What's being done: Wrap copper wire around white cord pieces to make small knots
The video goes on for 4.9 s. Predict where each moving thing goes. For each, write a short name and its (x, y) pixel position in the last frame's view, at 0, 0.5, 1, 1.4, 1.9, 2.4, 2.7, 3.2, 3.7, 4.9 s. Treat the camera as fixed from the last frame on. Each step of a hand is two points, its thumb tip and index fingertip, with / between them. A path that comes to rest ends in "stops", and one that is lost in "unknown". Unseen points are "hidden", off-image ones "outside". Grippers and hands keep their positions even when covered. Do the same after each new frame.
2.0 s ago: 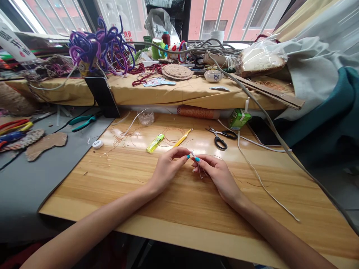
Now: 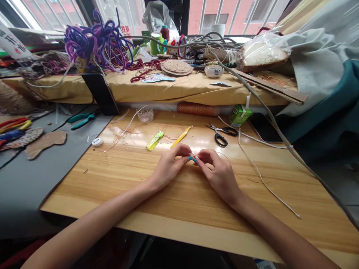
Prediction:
white cord pieces: (192, 156) (192, 154) (192, 158) (192, 158) (193, 158) (190, 158) (190, 161) (190, 195) (193, 165) (197, 170)
thin copper wire: (219, 153) (219, 154) (218, 153) (218, 153) (197, 157) (196, 156) (196, 157) (208, 166) (211, 149) (223, 150)
left hand: (189, 157)/(192, 155) (186, 156)/(192, 156) (190, 158)/(193, 158) (190, 159)/(193, 159) (187, 158)/(194, 158) (185, 161)/(190, 162) (184, 163)/(190, 166) (191, 176)/(195, 181) (183, 154)/(187, 152) (189, 163)/(191, 164)
right hand: (198, 160)/(196, 157) (198, 159)/(197, 157) (198, 161)/(192, 160) (198, 162)/(193, 160) (199, 158)/(198, 159) (201, 155)/(200, 156) (202, 154)/(201, 154) (211, 148)/(211, 148) (200, 156)/(195, 148) (198, 165)/(199, 168)

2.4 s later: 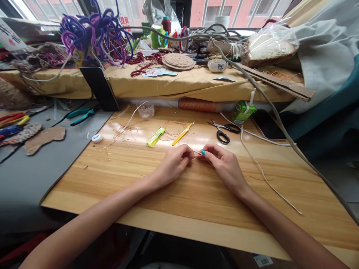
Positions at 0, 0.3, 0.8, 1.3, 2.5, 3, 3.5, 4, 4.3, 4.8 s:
white cord pieces: (192, 155) (192, 158) (192, 192) (195, 162) (199, 167) (197, 170) (197, 171) (198, 152) (192, 146) (185, 146)
thin copper wire: (198, 153) (198, 154) (211, 164) (214, 146) (226, 147) (227, 148) (226, 148) (230, 149) (227, 161) (218, 163)
black-handled scissors: (224, 130) (224, 130) (224, 130) (224, 130) (224, 130) (224, 130) (224, 130) (224, 130) (225, 132) (222, 142)
left hand: (187, 158)/(192, 159) (186, 160)/(192, 163) (193, 173)/(197, 179) (185, 151)/(189, 149) (191, 160)/(193, 161) (193, 163)/(191, 167) (193, 163)/(190, 169) (199, 160)/(201, 154) (194, 151)/(193, 149) (188, 147)/(186, 146)
right hand: (204, 152)/(202, 153) (204, 151)/(203, 151) (214, 145)/(213, 145) (202, 153)/(197, 145) (200, 162)/(200, 165) (200, 164)/(203, 170) (201, 163)/(204, 171) (204, 157)/(198, 158) (228, 136)/(225, 127) (223, 145)/(218, 138)

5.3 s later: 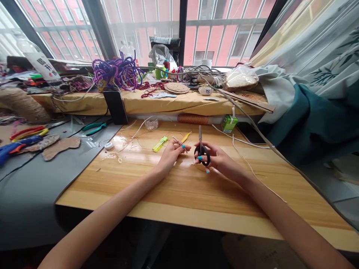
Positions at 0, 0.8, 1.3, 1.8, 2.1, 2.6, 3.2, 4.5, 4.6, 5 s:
white cord pieces: (180, 145) (185, 147) (184, 147) (185, 148) (185, 149) (187, 150) (193, 150) (195, 153) (194, 155) (192, 159)
thin copper wire: (192, 155) (199, 151) (199, 150) (201, 151) (202, 151) (204, 157) (204, 152) (201, 159) stops
black-handled scissors: (201, 149) (198, 158) (204, 157) (200, 160) (200, 161) (217, 137) (224, 142) stops
left hand: (186, 145)/(182, 145) (192, 149)/(187, 148) (191, 149)/(186, 147) (191, 151)/(187, 149) (191, 151)/(186, 149) (193, 150)/(188, 150) (195, 154)/(195, 154) (196, 155)/(196, 161) (196, 156)/(196, 163) (195, 159)/(194, 166)
right hand: (200, 157)/(195, 145) (194, 160)/(191, 163) (197, 158)/(194, 162) (195, 163)/(201, 169) (196, 164)/(204, 170) (216, 144)/(216, 134) (196, 162)/(194, 166) (197, 157)/(190, 154) (197, 157)/(190, 157) (198, 160)/(194, 161)

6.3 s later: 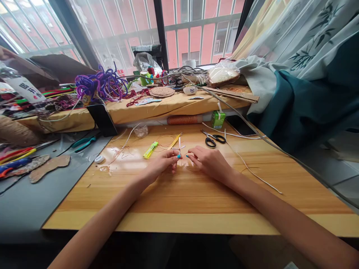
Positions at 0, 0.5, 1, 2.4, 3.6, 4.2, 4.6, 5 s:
white cord pieces: (180, 150) (153, 135) (165, 140) (173, 140) (174, 142) (177, 143) stops
yellow-handled craft pick: (175, 141) (175, 141) (188, 129) (198, 150) (193, 153) stops
left hand: (181, 157)/(180, 158) (164, 143)/(163, 140) (175, 148)/(173, 149) (180, 145)/(182, 150) (180, 147)/(181, 154) (183, 149)/(186, 153) stops
right hand: (189, 156)/(189, 155) (174, 133)/(177, 130) (186, 121)/(176, 115) (191, 154)/(184, 152) (193, 156)/(180, 150) (194, 155)/(185, 153) (195, 154)/(188, 156) (192, 153)/(189, 160)

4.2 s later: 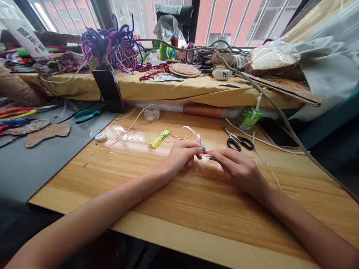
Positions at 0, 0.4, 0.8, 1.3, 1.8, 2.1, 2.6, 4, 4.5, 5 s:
white cord pieces: (197, 139) (195, 139) (198, 140) (205, 140) (206, 148) (201, 141) (200, 138) (201, 144) (203, 142) (201, 140)
left hand: (204, 149)/(206, 153) (203, 146)/(206, 149) (206, 149)/(209, 151) (208, 157)/(213, 156) (209, 157)/(214, 158) (208, 156)/(213, 151) (209, 151)/(212, 148) (209, 155)/(210, 160) (209, 157)/(208, 161) (205, 147)/(202, 146)
right hand: (217, 159)/(205, 154) (218, 158)/(207, 157) (214, 156)/(207, 163) (214, 157)/(222, 171) (213, 160)/(212, 171) (215, 158)/(212, 153) (222, 155)/(215, 153) (223, 160)/(214, 163) (218, 157)/(214, 157) (217, 156)/(218, 160)

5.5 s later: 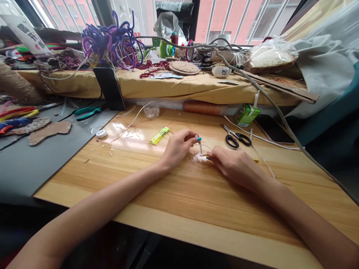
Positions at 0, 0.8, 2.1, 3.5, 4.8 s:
white cord pieces: (200, 146) (202, 148) (200, 150) (200, 152) (194, 160)
yellow-handled craft pick: (211, 155) (213, 156) (212, 151) (214, 152) (215, 150)
left hand: (199, 138)/(199, 139) (202, 141)/(203, 143) (203, 143)/(203, 144) (202, 145)/(202, 146) (206, 148)/(207, 149)
right hand: (212, 158)/(214, 161) (218, 156)/(213, 157) (214, 157)/(209, 154) (217, 155)/(210, 153) (219, 150)/(213, 150)

